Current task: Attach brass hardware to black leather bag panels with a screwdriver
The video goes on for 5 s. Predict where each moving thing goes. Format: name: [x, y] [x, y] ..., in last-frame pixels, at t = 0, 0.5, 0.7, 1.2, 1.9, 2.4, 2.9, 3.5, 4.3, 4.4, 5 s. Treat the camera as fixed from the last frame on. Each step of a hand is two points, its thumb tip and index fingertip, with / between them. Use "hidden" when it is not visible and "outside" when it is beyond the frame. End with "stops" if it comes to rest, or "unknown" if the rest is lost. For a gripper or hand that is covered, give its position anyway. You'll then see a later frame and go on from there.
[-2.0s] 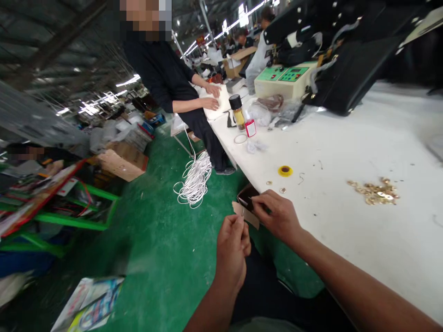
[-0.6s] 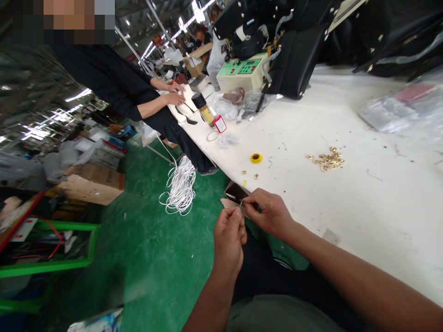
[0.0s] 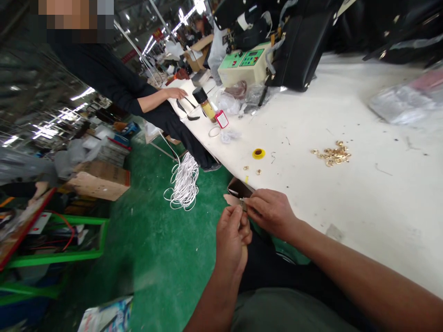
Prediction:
small white-handled screwdriver: [240, 210] [239, 222] [240, 222] [241, 222] [245, 221] [237, 225] [236, 227] [237, 226] [238, 219] [239, 222] [246, 222]
small thin metal piece: [243, 200] [246, 196] [242, 204] [250, 193] [249, 192] [239, 207] [237, 210] [242, 199] [245, 195] [242, 202] [251, 189]
left hand: [242, 206]/[240, 214] [243, 210]/[240, 215] [242, 210]/[240, 217] [245, 210]/[242, 217] [246, 212]/[246, 221] [236, 212]/[240, 221] [236, 211]/[238, 224] [238, 212]/[241, 220] [238, 207]/[243, 209] [239, 206]/[244, 209] [248, 209]/[253, 213]
right hand: [246, 205]/[246, 209] [253, 198]/[249, 202] [247, 209]/[243, 211] [254, 196]/[251, 200] [254, 194]/[251, 200] [246, 209]/[240, 210] [245, 213]/[240, 216] [250, 201]/[245, 204] [252, 200]/[247, 201] [249, 205]/[244, 204] [259, 191]/[254, 194]

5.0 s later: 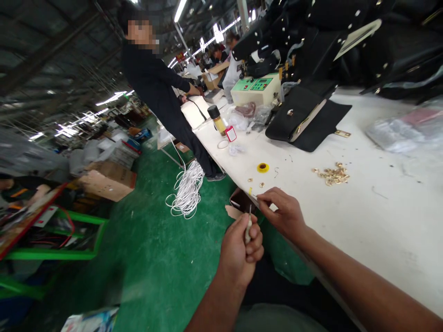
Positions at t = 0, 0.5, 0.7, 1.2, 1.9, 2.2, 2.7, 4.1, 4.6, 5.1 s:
small white-handled screwdriver: [248, 227] [246, 225] [258, 226] [244, 223] [232, 212] [237, 214] [239, 227] [237, 224] stops
small thin metal piece: [255, 197] [247, 207] [255, 199] [248, 206] [253, 195] [246, 207] [259, 195] [246, 210] [257, 197] [244, 210]
left hand: [251, 215]/[255, 220] [247, 217]/[253, 223] [254, 218]/[261, 225] [243, 219]/[248, 221] [234, 214]/[237, 215] [240, 218]/[239, 217] [245, 220]/[244, 219] [245, 219]/[247, 214] [244, 218]/[245, 214] [241, 217]/[242, 214]
right hand: [262, 200]/[257, 202] [254, 211]/[250, 212] [259, 202]/[256, 206] [254, 211]/[250, 211] [260, 201]/[257, 203] [252, 211]/[250, 214] [262, 201]/[261, 205] [255, 213]/[253, 219] [265, 200]/[265, 205] [251, 214]/[251, 221]

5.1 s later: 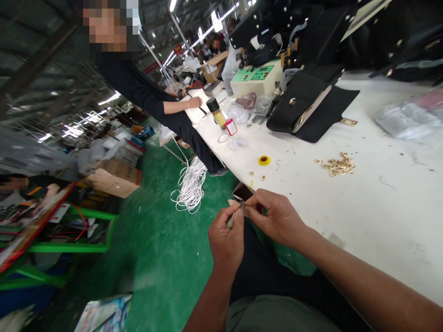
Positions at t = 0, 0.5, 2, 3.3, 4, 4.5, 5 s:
small white-handled screwdriver: [234, 217] [235, 222] [246, 212] [244, 217] [231, 230] [222, 225] [214, 221]
small thin metal piece: [244, 204] [252, 191] [249, 203] hidden hidden hidden hidden
left hand: [241, 211]/[242, 208] [241, 215]/[246, 212] [249, 212]/[253, 217] [245, 214]/[251, 219] [226, 227]/[238, 233] unknown
right hand: [250, 208]/[251, 215] [258, 194]/[262, 202] [250, 205]/[253, 210] [262, 183]/[266, 191] [256, 170]/[256, 171] [243, 151]/[242, 153] [250, 148]/[249, 150]

